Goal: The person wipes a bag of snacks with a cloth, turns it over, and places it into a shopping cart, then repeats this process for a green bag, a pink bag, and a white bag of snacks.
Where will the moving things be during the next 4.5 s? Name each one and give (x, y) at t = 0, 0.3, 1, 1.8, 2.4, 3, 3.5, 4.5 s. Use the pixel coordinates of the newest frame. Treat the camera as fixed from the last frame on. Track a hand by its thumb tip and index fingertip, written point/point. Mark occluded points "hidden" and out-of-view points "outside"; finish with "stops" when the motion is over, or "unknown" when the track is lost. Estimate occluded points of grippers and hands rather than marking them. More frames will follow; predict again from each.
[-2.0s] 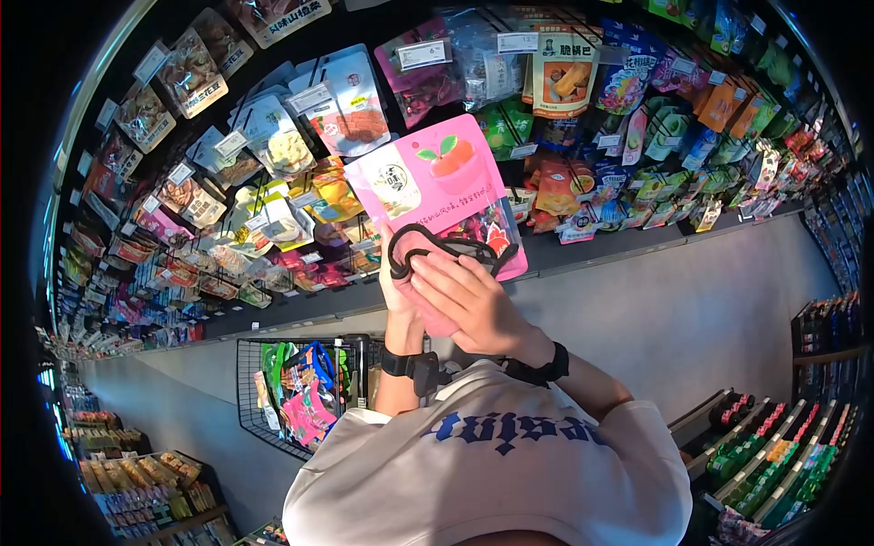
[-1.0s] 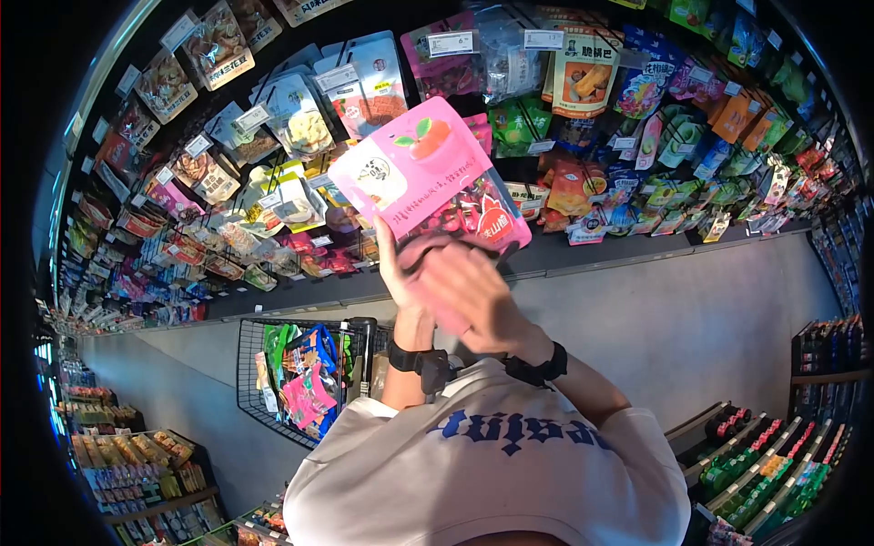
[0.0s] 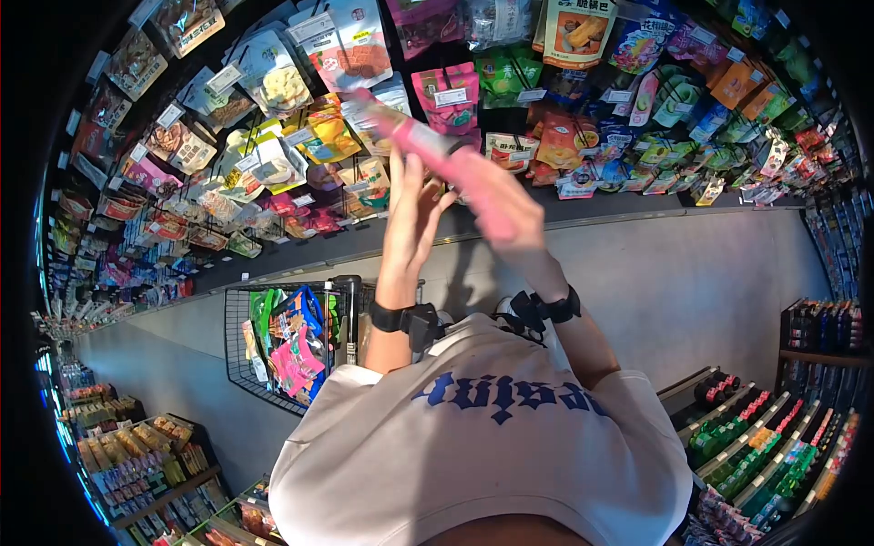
pink snack bag: (414, 136) (404, 153) (448, 158) (470, 194) (470, 186) (496, 153) (516, 192) (473, 174)
pink cloth with dark trim: (489, 195) (502, 160) (455, 187) (510, 132) (554, 157) (577, 186) (592, 187) (535, 189)
left hand: (409, 158)/(413, 137) (380, 160)/(416, 138) (407, 167)/(436, 150) (456, 179)/(480, 166) (492, 192)/(478, 163) (561, 196)/(498, 142) (575, 220)/(556, 174) (456, 224)/(445, 200)
right hand: (476, 214)/(471, 174) (472, 199)/(481, 145) (451, 227)/(452, 156) (501, 151)/(503, 109) (535, 157)/(522, 138) (554, 194)/(554, 177) (580, 193)/(571, 167) (509, 191)/(503, 179)

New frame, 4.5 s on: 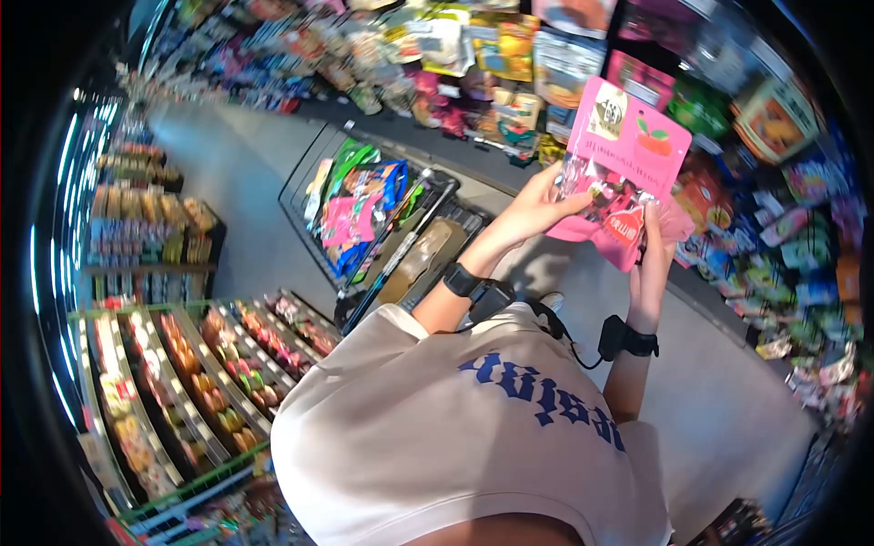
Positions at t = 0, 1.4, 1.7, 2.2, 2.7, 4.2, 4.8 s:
pink snack bag: (619, 171) (333, 187) stops
pink cloth with dark trim: (672, 222) (541, 180) (647, 190) (663, 162) (623, 47) (720, 139) hidden
white hawthorn snack bag: (576, 10) (576, 10) (576, 10) (576, 10) (576, 10) (622, 61) (680, 90)
left hand: (592, 198)/(594, 172) (389, 160)/(387, 155) (476, 127)/(474, 120) (548, 83)/(553, 79) (551, 7)/(525, 0) (615, 78)/(602, 56) (666, 167)/(686, 110)
right hand: (651, 206)/(651, 192) (535, 176)/(536, 178) (640, 187)/(636, 175) (662, 165)/(665, 146) (617, 47)/(627, 34) (708, 137)/(713, 127) (700, 147)/(667, 110)

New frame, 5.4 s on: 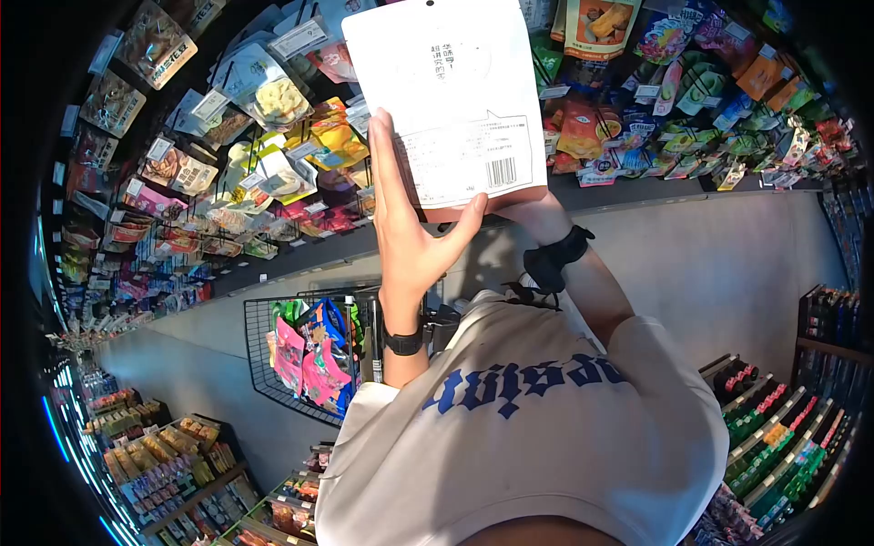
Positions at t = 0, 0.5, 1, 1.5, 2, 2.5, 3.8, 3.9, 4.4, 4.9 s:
pink cloth with dark trim: hidden hidden (495, 151) (407, 128) (413, 129) (467, 106) (390, 234) (390, 219) (416, 183) (490, 176)
white hawthorn snack bag: (448, 102) (454, 106) (444, 106) (409, 160) (440, 173) (432, 189) (353, 166) (346, 167) (348, 178) (374, 164)
right hand: (509, 163)/(474, 158) (501, 143)/(469, 142) (464, 136)/(450, 109) (415, 178)/(401, 102) (421, 171)/(402, 114) (462, 130)/(455, 91) (417, 260)/(376, 218) (419, 255)/(379, 220) (421, 210)/(415, 157) (468, 174)/(454, 152)

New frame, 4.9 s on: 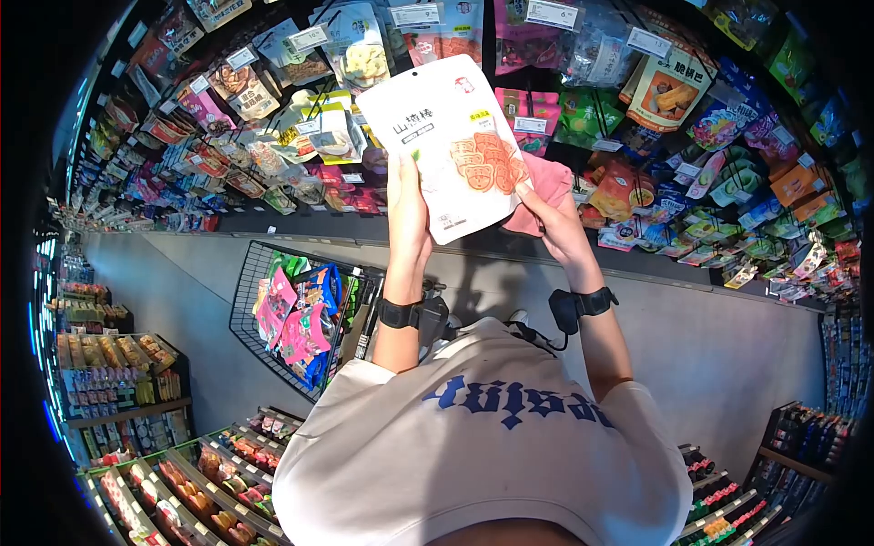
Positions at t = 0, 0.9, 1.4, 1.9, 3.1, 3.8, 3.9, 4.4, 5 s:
pink cloth with dark trim: (541, 192) (469, 200) (474, 168) (537, 130) (576, 178) (511, 158) (531, 148) (582, 202) (617, 187)
white hawthorn snack bag: (445, 146) (432, 151) (477, 177) (498, 201) (501, 161) (469, 145) (498, 159) (520, 189) (569, 154)
left hand: (406, 154)/(407, 138) (395, 170)/(445, 148) (475, 203)/(451, 154) (509, 218)/(499, 172) (479, 166)/(473, 151) (498, 192)/(483, 152) (509, 186)/(499, 159) (503, 169)/(504, 162) (595, 208)/(552, 133)
right hand: (524, 184)/(517, 162) (472, 233)/(477, 165) (493, 197)/(471, 150) (532, 147)/(534, 111) (538, 183)/(533, 154) (506, 182)/(518, 128) (527, 160)/(531, 126) (552, 213)/(545, 189) (590, 189)/(594, 161)

